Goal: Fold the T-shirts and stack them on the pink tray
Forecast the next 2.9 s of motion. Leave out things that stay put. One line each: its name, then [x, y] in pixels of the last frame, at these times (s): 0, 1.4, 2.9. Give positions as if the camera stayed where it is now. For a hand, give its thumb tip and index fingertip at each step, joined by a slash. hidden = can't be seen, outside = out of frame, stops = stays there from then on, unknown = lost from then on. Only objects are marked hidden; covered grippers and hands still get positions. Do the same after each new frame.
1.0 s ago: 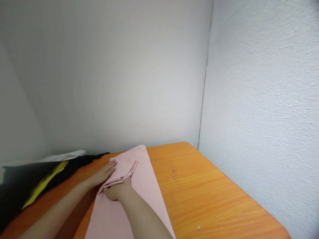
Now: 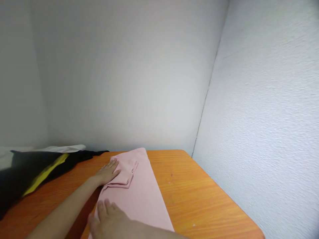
pink T-shirt: [134, 195] [125, 198] outside
left hand: [120, 170]/[117, 162] [121, 169]/[120, 162] outside
right hand: outside/[88, 214] [121, 173]/[129, 163] outside

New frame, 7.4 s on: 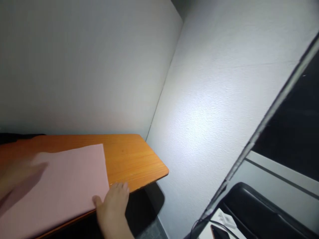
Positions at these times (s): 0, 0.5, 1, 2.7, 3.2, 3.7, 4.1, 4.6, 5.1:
pink T-shirt: [62, 185] [113, 159] [146, 161] [134, 150] stops
white T-shirt: hidden hidden hidden outside outside outside [38, 211] [56, 205] [63, 182]
right hand: [97, 198]/[116, 185] [135, 166]/[136, 161] [166, 169]/[169, 163] unknown

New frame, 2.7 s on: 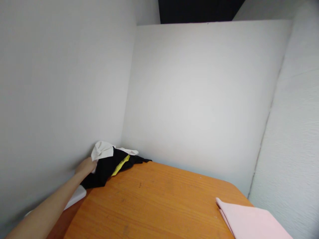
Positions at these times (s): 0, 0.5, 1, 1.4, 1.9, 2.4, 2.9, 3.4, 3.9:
white T-shirt: [103, 150] [112, 144] [132, 147] outside outside outside outside outside outside
left hand: [97, 159]/[94, 162] [101, 122]/[98, 124] [143, 114]/[144, 108] [160, 234]/[163, 208] outside [163, 203]/[157, 204] [145, 204]/[144, 205] [156, 230]/[150, 233] [141, 235]/[140, 231]

